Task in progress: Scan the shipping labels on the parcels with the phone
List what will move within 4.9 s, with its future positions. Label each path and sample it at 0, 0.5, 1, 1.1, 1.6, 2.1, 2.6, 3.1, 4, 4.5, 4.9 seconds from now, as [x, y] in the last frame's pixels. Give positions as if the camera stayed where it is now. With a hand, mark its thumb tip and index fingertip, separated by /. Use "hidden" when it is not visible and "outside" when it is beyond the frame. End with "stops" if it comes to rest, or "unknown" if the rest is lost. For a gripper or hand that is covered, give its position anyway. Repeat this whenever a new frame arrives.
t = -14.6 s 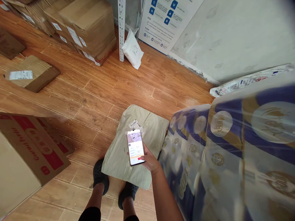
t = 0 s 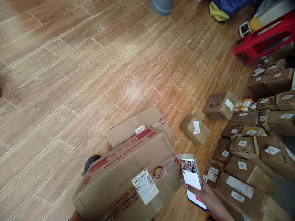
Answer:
smartphone: [193, 183] [185, 196] [181, 196] [182, 197] [188, 195] [181, 182] [168, 174] [158, 173] [159, 171] [152, 182] [133, 208]
large Gourmet Powder cardboard box with red print: hidden hidden [130, 183] [131, 183] [129, 183] [130, 189] stops
right hand: [185, 181]/[184, 171] [177, 189]/[179, 187] [175, 189]/[177, 188] [175, 189]/[177, 188] [181, 188]/[180, 186] [194, 193]/[171, 169] [178, 187]/[164, 161] [171, 178]/[154, 161] [170, 178]/[155, 158] [160, 207]/[148, 169] outside/[129, 185]

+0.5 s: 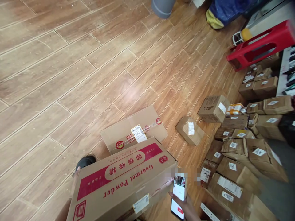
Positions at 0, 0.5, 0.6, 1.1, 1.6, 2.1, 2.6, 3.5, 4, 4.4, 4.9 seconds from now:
smartphone: [178, 196] [174, 196] [175, 197] [181, 195] [175, 183] [162, 174] [153, 173] [153, 171] [146, 182] [125, 210] [125, 207]
large Gourmet Powder cardboard box with red print: hidden [123, 184] [124, 184] [122, 184] [123, 190] stops
right hand: [170, 190]/[173, 188] [169, 189]/[171, 188] [169, 189]/[171, 188] [175, 188]/[174, 186] [187, 193]/[166, 169] [172, 187]/[159, 160] [165, 178]/[149, 161] [165, 178]/[150, 158] [153, 208]/[142, 169] outside/[122, 186] outside/[123, 183]

